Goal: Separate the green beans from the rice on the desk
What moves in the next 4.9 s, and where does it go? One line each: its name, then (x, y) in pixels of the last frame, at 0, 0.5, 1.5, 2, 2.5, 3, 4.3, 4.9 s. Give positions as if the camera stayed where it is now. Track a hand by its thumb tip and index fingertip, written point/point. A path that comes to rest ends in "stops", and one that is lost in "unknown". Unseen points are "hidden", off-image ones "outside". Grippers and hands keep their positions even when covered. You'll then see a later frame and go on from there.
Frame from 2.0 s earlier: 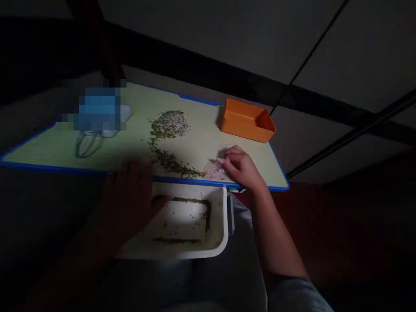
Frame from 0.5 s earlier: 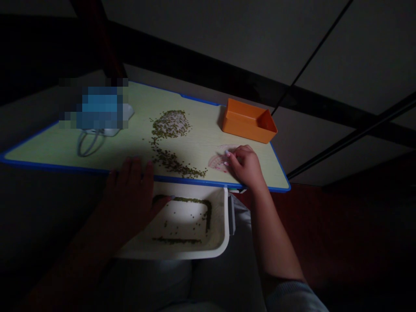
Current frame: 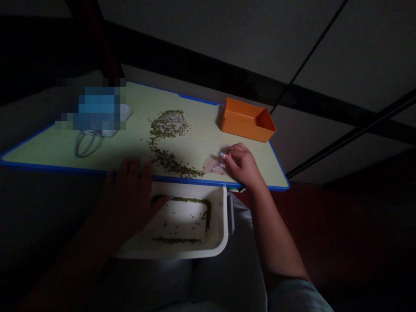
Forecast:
right hand: (222, 155)/(229, 165) (213, 152)/(219, 163) (226, 159)/(233, 169) (225, 159)/(233, 170) (224, 161)/(231, 171) stops

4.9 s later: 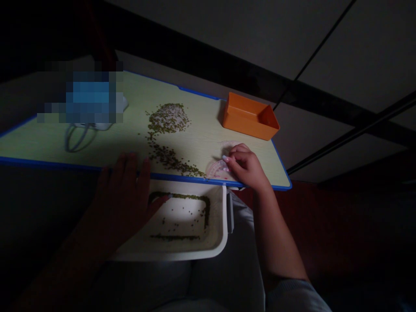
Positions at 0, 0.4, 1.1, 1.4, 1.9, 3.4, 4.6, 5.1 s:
clear pink plastic protractor: (217, 169) (218, 169) (214, 169) (214, 165) (219, 164) (225, 155) (220, 156) (228, 153)
right hand: (224, 158)/(232, 170) (224, 158)/(231, 169) (221, 158)/(229, 170) (223, 155)/(229, 166) (230, 154)/(234, 166) (235, 148)/(236, 159) (229, 149)/(232, 160) (239, 147)/(239, 156)

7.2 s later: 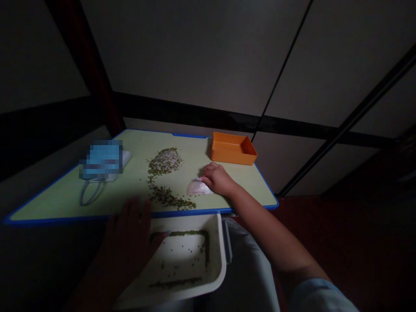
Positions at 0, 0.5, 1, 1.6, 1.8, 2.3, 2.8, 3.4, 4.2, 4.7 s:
clear pink plastic protractor: (198, 187) (207, 196) (211, 194) (212, 197) (207, 200) (203, 196) (212, 180) (189, 182) (211, 194) (210, 192)
right hand: (198, 180)/(203, 182) (207, 188)/(212, 192) (212, 185)/(221, 192) (213, 187)/(224, 194) (208, 191)/(220, 198) (205, 187)/(214, 195) (220, 173)/(221, 181) (194, 176)/(199, 180) (216, 187)/(225, 195) (215, 184)/(223, 194)

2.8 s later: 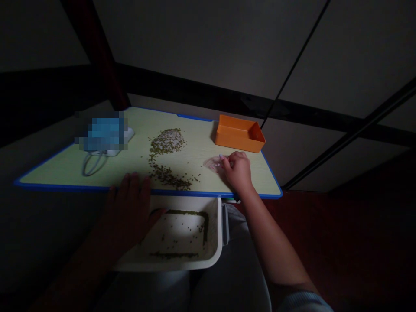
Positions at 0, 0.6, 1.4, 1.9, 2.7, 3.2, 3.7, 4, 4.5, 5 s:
clear pink plastic protractor: (214, 164) (189, 164) (211, 178) (210, 175) (215, 172) (210, 174) (210, 174) (209, 174) (207, 176) (210, 173)
right hand: (222, 157)/(223, 166) (195, 158)/(201, 163) (217, 170)/(225, 179) (216, 167)/(224, 178) (222, 165)/(228, 176) (218, 165)/(225, 178) (216, 165)/(224, 178) (216, 166)/(224, 178) (214, 168)/(221, 179) (217, 165)/(224, 178)

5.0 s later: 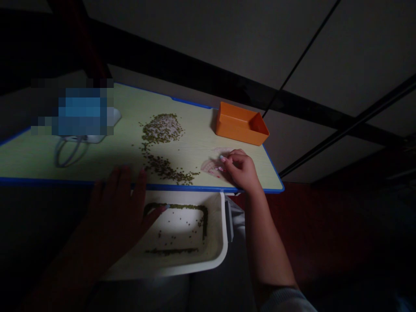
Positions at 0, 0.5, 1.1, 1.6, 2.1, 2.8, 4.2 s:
clear pink plastic protractor: (213, 166) (218, 161) (203, 157) (206, 167) (210, 173) (209, 176) (206, 175)
right hand: (221, 158)/(228, 171) (226, 154)/(231, 166) (209, 149)/(214, 157) (207, 157)/(214, 164) (212, 164)/(218, 169) (212, 166)/(221, 174) (209, 164)/(219, 173)

